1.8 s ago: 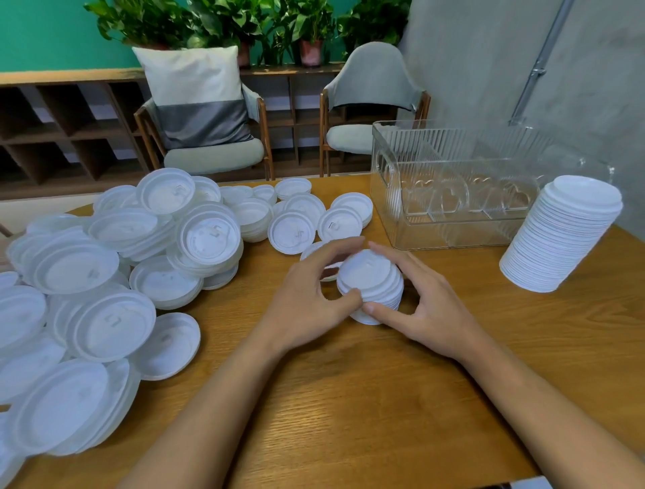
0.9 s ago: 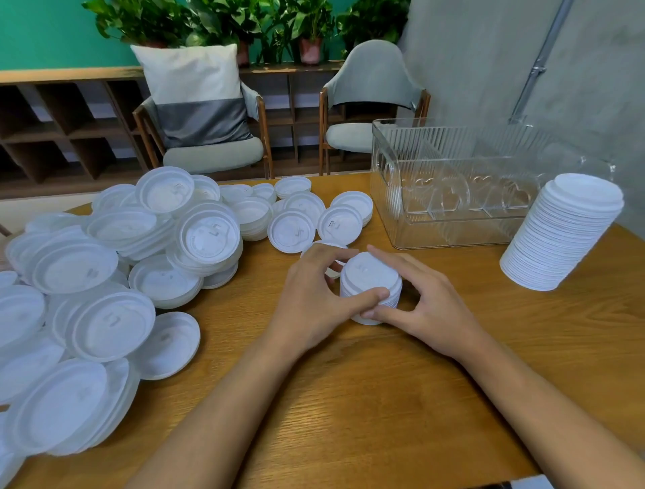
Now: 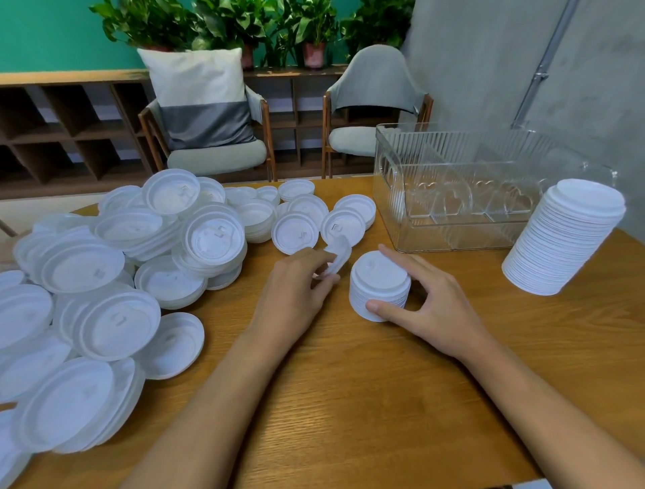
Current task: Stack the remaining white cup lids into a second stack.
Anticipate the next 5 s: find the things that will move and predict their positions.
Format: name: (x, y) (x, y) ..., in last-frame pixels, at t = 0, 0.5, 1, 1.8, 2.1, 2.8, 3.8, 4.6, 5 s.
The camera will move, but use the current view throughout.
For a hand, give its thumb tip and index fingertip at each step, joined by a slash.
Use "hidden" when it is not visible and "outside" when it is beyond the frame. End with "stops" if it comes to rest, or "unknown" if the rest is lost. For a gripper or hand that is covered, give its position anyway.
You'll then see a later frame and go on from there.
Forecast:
white cup lid: (336, 256) (356, 252) (368, 270) (377, 273) (377, 273) (377, 273) hidden hidden hidden
white cup lid: (294, 233) (294, 233) (294, 233) (294, 233) (294, 233) (346, 244) (376, 270) (389, 260) (389, 260)
white cup lid: (343, 227) (343, 227) (343, 227) (343, 227) (343, 227) (343, 227) (343, 227) (336, 232) (325, 243)
left hand: (336, 276)/(338, 259) (350, 254)/(343, 230) (366, 289)/(362, 241) (346, 258)/(343, 251) (316, 267)/(309, 241) (315, 238)/(321, 227) (388, 288)/(365, 256) (342, 267)/(340, 237) (329, 253)/(318, 232)
right hand: (371, 307)/(379, 244) (372, 302)/(385, 233) (368, 307)/(374, 246) (366, 313)/(373, 248) (367, 313)/(373, 247) (369, 303)/(373, 249) (369, 313)/(382, 241) (376, 291)/(392, 235) (378, 291)/(392, 234)

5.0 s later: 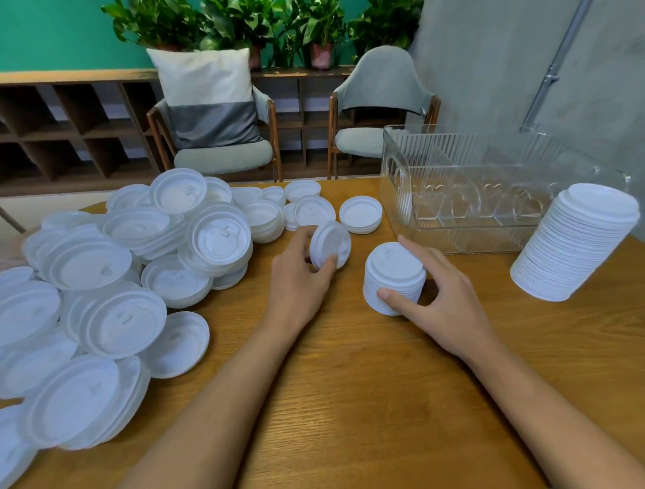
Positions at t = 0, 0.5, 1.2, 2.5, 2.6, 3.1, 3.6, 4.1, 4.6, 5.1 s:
white cup lid: (331, 245) (378, 252) (382, 265) (399, 258) (399, 258) (399, 258) (399, 258) hidden hidden hidden
white cup lid: (313, 213) (313, 213) (313, 213) (313, 213) (313, 213) (312, 224) (322, 234) (378, 247) (384, 264) (387, 267)
left hand: (334, 254)/(324, 234) (377, 259)/(363, 234) (403, 282)/(375, 248) (331, 255)/(326, 231) (335, 255)/(327, 225) (314, 247)/(312, 238) (332, 255)/(319, 254) (359, 248)/(358, 227) (383, 281)/(374, 238) (397, 287)/(380, 247)
right hand: (384, 293)/(399, 237) (381, 295)/(399, 229) (376, 303)/(391, 238) (384, 290)/(403, 234) (384, 290)/(402, 233) (384, 289)/(400, 234) (384, 290)/(401, 235) (380, 293)/(400, 227) (378, 302)/(390, 236) (378, 308)/(388, 243)

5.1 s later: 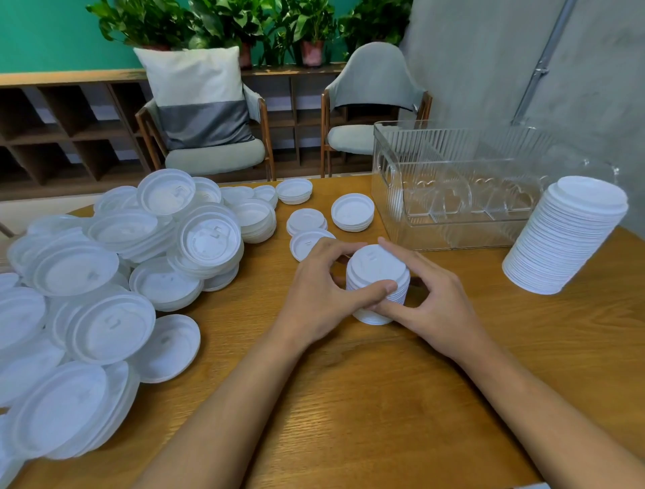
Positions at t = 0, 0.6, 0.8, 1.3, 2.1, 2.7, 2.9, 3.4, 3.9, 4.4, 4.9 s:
white cup lid: (309, 244) (315, 251) (319, 245) (366, 242) (379, 262) (380, 263) (379, 264) (386, 254) (386, 254) (386, 254) hidden
white cup lid: (306, 222) (306, 222) (306, 222) (306, 222) (306, 222) (306, 222) (306, 222) (307, 222) (322, 248) (324, 247) (381, 251)
left hand: (389, 284)/(371, 244) (323, 268)/(317, 247) (318, 256)/(317, 239) (347, 245)/(349, 221) (391, 278)/(369, 237) (398, 281)/(375, 243) (397, 280)/(374, 244) (330, 254)/(316, 221) (329, 247)/(318, 231) (342, 252)/(317, 223) (413, 261)/(376, 237)
right hand: (370, 306)/(380, 240) (371, 300)/(383, 237) (372, 296)/(384, 237) (374, 292)/(392, 226) (369, 302)/(385, 232) (378, 302)/(386, 235) (374, 304)/(384, 238) (374, 289)/(390, 230) (373, 289)/(389, 232) (375, 287)/(390, 231) (374, 294)/(386, 232)

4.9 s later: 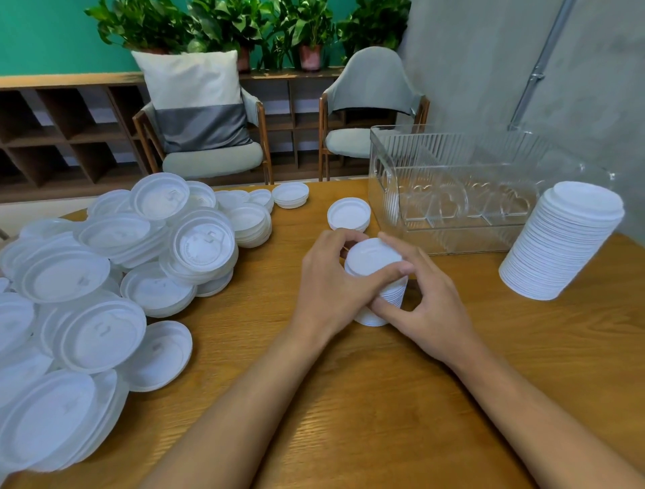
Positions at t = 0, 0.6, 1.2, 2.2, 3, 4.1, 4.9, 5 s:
white cup lid: (349, 214) (349, 214) (349, 214) (294, 249) (312, 230) (342, 263) (354, 257) (354, 257)
left hand: (409, 267)/(371, 242) (384, 276)/(370, 239) (342, 257)/(343, 233) (304, 274)/(296, 275) (289, 230)/(294, 217) (339, 284)/(332, 221) (306, 256)/(307, 247) (308, 277)/(309, 259)
right hand: (369, 300)/(381, 237) (370, 297)/(384, 237) (379, 290)/(401, 235) (357, 300)/(370, 242) (336, 289)/(359, 219) (333, 302)/(347, 233) (339, 297)/(352, 238) (342, 294)/(356, 235)

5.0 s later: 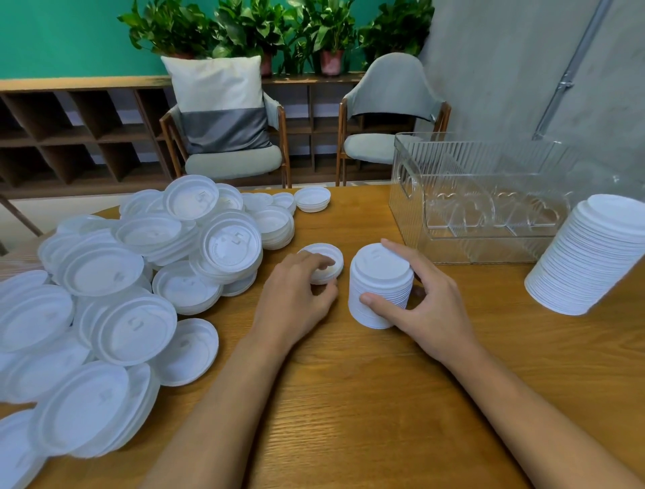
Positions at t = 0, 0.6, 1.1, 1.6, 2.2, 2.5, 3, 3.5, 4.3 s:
white cup lid: (322, 261) (327, 248) (351, 245) (371, 263) (373, 266) (382, 260) (382, 260) (382, 260) hidden
white cup lid: hidden (322, 268) (322, 268) (322, 268) (322, 268) (322, 268) (332, 253) (337, 230) (375, 259)
left hand: (331, 281)/(332, 264) (336, 260)/(331, 250) (323, 235)/(329, 223) (388, 270)/(370, 246) (385, 285)/(366, 246) (336, 257)/(333, 251) (330, 257)/(329, 257) (315, 238)/(309, 210) (379, 277)/(366, 235)
right hand: (367, 300)/(382, 242) (369, 293)/(384, 241) (366, 293)/(392, 224) (362, 299)/(379, 244) (362, 308)/(374, 245) (366, 300)/(381, 242) (368, 299)/(383, 242) (368, 291)/(387, 232) (364, 294)/(383, 236)

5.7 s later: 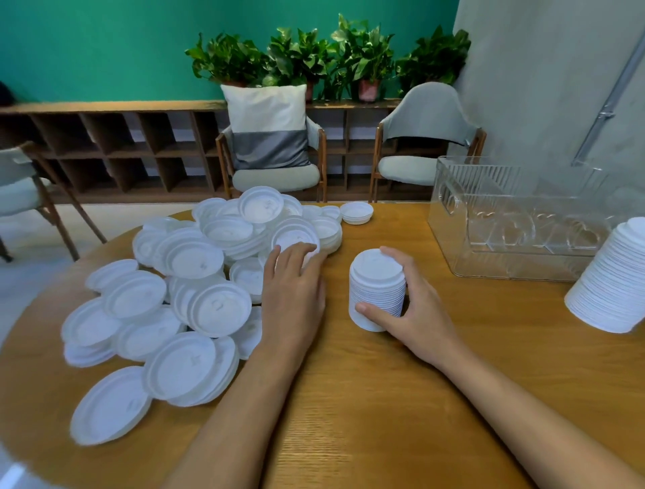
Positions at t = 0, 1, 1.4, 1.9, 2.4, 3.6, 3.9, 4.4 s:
white cup lid: (295, 240) (344, 247) (354, 244) (377, 264) (376, 267) (388, 263) stops
white cup lid: hidden (320, 238) (320, 238) (320, 238) (320, 238) (326, 254) (331, 249) (361, 250)
left hand: (307, 278)/(317, 254) (335, 262)/(331, 242) (330, 257)/(326, 227) (374, 278)/(362, 247) (384, 291)/(364, 252) (333, 273)/(334, 263) (334, 269)/(324, 229) (359, 271)/(343, 234)
right hand: (360, 307)/(381, 251) (370, 298)/(385, 250) (371, 293)/(392, 241) (368, 298)/(378, 251) (367, 303)/(376, 252) (370, 305)/(383, 251) (371, 300)/(385, 251) (372, 299)/(391, 240)

